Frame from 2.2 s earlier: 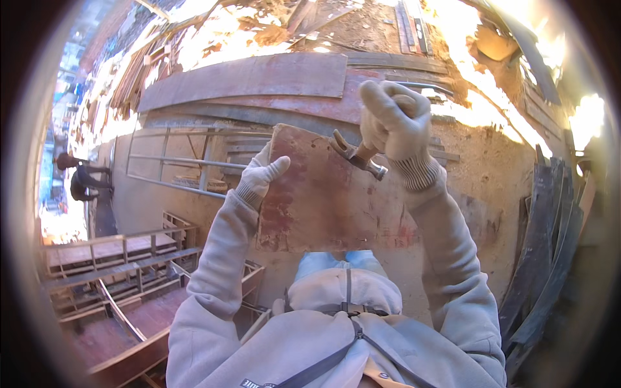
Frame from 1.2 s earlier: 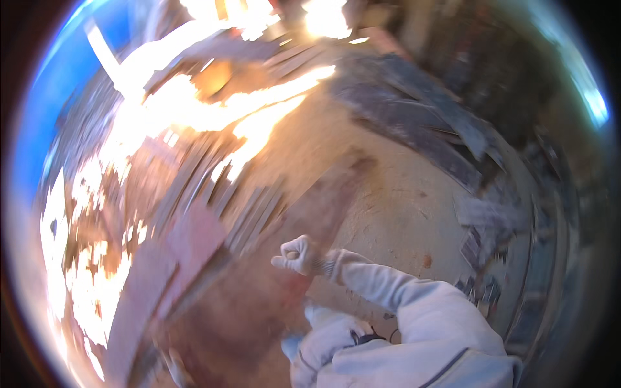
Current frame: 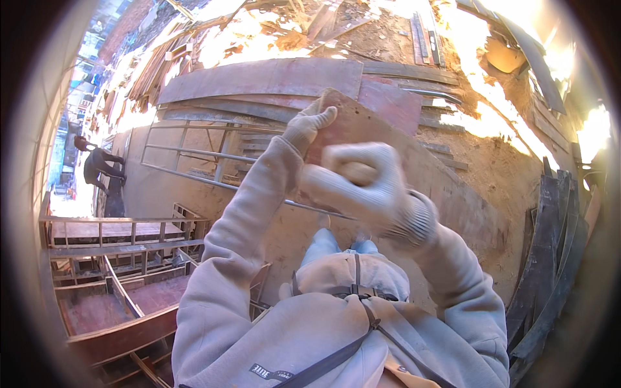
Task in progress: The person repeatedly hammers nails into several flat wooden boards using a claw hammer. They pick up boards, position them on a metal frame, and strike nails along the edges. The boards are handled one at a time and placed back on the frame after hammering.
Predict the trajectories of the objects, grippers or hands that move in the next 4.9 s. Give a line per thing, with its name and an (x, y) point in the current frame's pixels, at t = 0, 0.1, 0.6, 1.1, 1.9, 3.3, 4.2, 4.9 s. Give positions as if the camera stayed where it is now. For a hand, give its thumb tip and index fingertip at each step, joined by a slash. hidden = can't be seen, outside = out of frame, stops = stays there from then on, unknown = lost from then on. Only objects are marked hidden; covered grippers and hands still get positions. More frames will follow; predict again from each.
claw hammer with wooden handle: (355, 175) (290, 165) (358, 210) (412, 233) (420, 281) (296, 189) (307, 197) (325, 189)
tapered red-brown stained plywood board: (412, 170) (407, 167) (402, 176) (434, 207) (406, 204) (337, 170) (350, 164) (367, 173)
left hand: (335, 108)/(335, 97) (335, 110)/(345, 100) (339, 124)/(339, 113) (358, 148)/(354, 127) (309, 144)/(306, 143) (272, 178)/(275, 179) (313, 153)/(308, 162) (324, 156)/(319, 164)
right hand: (318, 186)/(336, 202) (251, 184)/(281, 197) (372, 238)/(385, 245) (438, 246)/(437, 264) (462, 278)/(446, 283) (269, 184)/(276, 192) (293, 212)/(300, 212) (318, 189)/(321, 198)

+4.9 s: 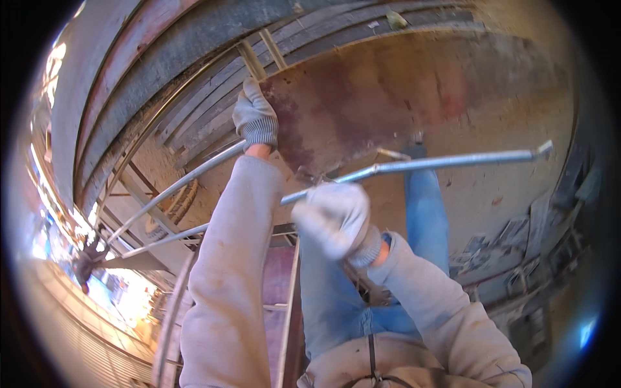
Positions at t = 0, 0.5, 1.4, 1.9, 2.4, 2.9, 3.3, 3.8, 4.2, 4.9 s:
claw hammer with wooden handle: (318, 191) (332, 215) (329, 238) (315, 242) (316, 238) (311, 249) (313, 246) (279, 256) (308, 296) (380, 174)
tapered red-brown stained plywood board: (412, 89) (405, 109) (395, 126) (359, 127) (394, 122) (381, 136) (392, 131) (375, 131) (420, 174) (425, 140)
left hand: (250, 79)/(256, 89) (243, 73)/(250, 87) (260, 57)/(256, 60) (257, 55)/(258, 59) (269, 53)/(268, 48) (265, 63)/(258, 63) (271, 62)/(259, 55) (277, 54)/(265, 49) (274, 90)/(248, 91) (278, 69)/(266, 74)
right hand: (304, 212)/(327, 227) (337, 239)/(340, 258) (341, 279)/(333, 280) (308, 293)/(310, 292) (299, 287)/(308, 290) (300, 289)/(306, 292) (298, 292)/(305, 297) (255, 295)/(264, 300) (339, 322)/(330, 327) (467, 155)/(454, 167)

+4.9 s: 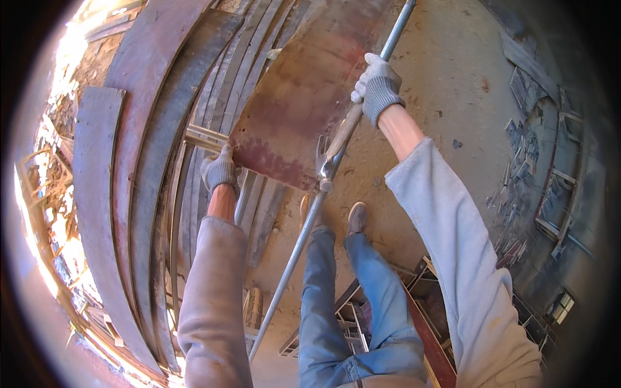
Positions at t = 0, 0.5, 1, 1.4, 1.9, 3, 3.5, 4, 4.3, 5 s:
claw hammer with wooden handle: (344, 134) (331, 162) (304, 230) (330, 159) (304, 276) (298, 180) (341, 104) (334, 88) (351, 201) hidden
tapered red-brown stained plywood board: (320, 73) (308, 81) (313, 81) (306, 86) (311, 89) (278, 123) (286, 115) (293, 112) (298, 90) (340, 8)
left hand: (228, 143)/(227, 155) (209, 191)/(210, 201) (209, 175)/(215, 191) (205, 173)/(215, 185) (205, 173)/(217, 187) (168, 228)/(180, 241) (169, 231)/(178, 242) (174, 240)/(174, 244) (174, 244)/(184, 246) (184, 255)/(205, 250)
right hand: (372, 55)/(372, 70) (358, 92)/(365, 123) (280, 252)/(298, 267) (373, 87)/(372, 115) (353, 208)/(345, 237) (325, 112)/(315, 149) (372, 36)/(369, 50) (338, 62)/(353, 101) (354, 119)/(368, 145) (393, 16)/(378, 62)

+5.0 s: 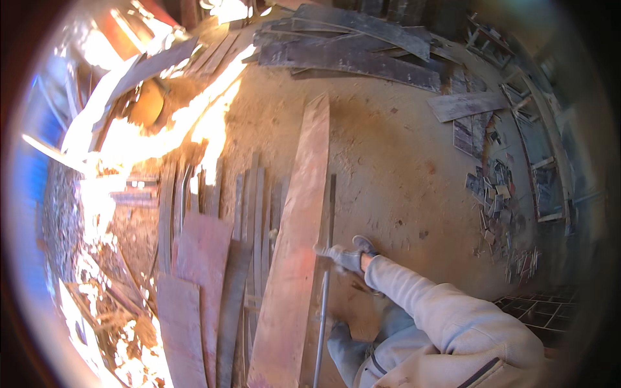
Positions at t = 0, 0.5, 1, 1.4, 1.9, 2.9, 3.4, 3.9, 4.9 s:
claw hammer with wooden handle: hidden hidden hidden (402, 216) (344, 319) (206, 275) (268, 310) (294, 285) (297, 301)
tapered red-brown stained plywood board: (293, 257) (307, 198) (420, 148) (428, 117) stops
long pale purple plywood board: (180, 335) (180, 335) (180, 335) (180, 335) (180, 335) (190, 364) (231, 371) (257, 375) (269, 368)
left hand: (259, 362)/(268, 359) (327, 240)/(325, 248) (418, 180)/(406, 183) (376, 231)/(375, 226) (328, 327)/(331, 322) (378, 338)/(380, 330) (269, 365)/(274, 354) (299, 356)/(309, 351) (233, 368)/(232, 370)
right hand: (314, 252)/(321, 260) (337, 255)/(339, 261) (475, 137)/(466, 131) (413, 153)/(398, 165) (352, 318)/(337, 313) (193, 281)/(192, 272) (258, 318)/(259, 314) (270, 281)/(275, 281) (279, 297)/(286, 297)

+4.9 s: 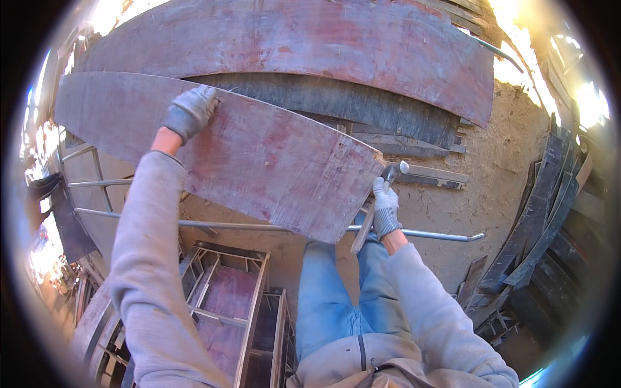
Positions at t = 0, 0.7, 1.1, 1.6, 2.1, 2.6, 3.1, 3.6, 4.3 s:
claw hammer with wooden handle: (374, 209) (374, 203) (393, 200) (298, 237) (348, 240) (371, 252) (401, 273) (378, 181) (343, 161)
long pale purple plywood board: (223, 145) (210, 140) (206, 127) (206, 127) (206, 127) (206, 127) (206, 127) (206, 127) (227, 126)
small thin wood strip: hidden (183, 118) (195, 208) hidden hidden hidden hidden hidden hidden
left hand: (216, 101)/(209, 98) (177, 127)/(173, 125) (198, 217)/(201, 214) (307, 252)/(315, 241) (337, 256)/(338, 248) (377, 266)/(377, 259) (398, 246)/(405, 239) (300, 208)/(295, 206) (295, 194)/(299, 199)
right hand: (376, 179)/(372, 187) (378, 172)/(377, 180) (386, 169)/(386, 175) (303, 263)/(309, 254) (362, 265)/(361, 263) (514, 317)/(511, 318) (397, 317)/(403, 297) (386, 135)/(387, 127) (341, 137)/(349, 146)

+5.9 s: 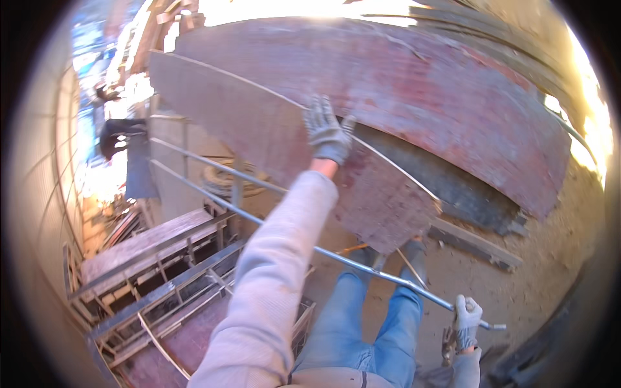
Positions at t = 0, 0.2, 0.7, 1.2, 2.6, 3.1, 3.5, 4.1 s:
claw hammer with wooden handle: (450, 339) (428, 291) (418, 297) hidden (247, 165) (267, 246) (203, 185) (193, 159)
long pale purple plywood board: (291, 141) (261, 142) (244, 160) (324, 181) (218, 184) (215, 181) (186, 182) (193, 167)
left hand: (350, 121)/(320, 99) (292, 158)/(271, 171) (256, 169)/(267, 173) (356, 253)/(357, 259) (241, 177)/(227, 166) (244, 176)/(229, 166) (212, 178)/(205, 177) (207, 169)/(216, 176)
right hand: (459, 299)/(455, 306) (428, 237)/(425, 246) (436, 256)/(433, 269) (519, 277)/(517, 295) (226, 124)/(235, 141) (270, 229)/(270, 248) (194, 146)/(201, 167) (180, 132)/(183, 140)

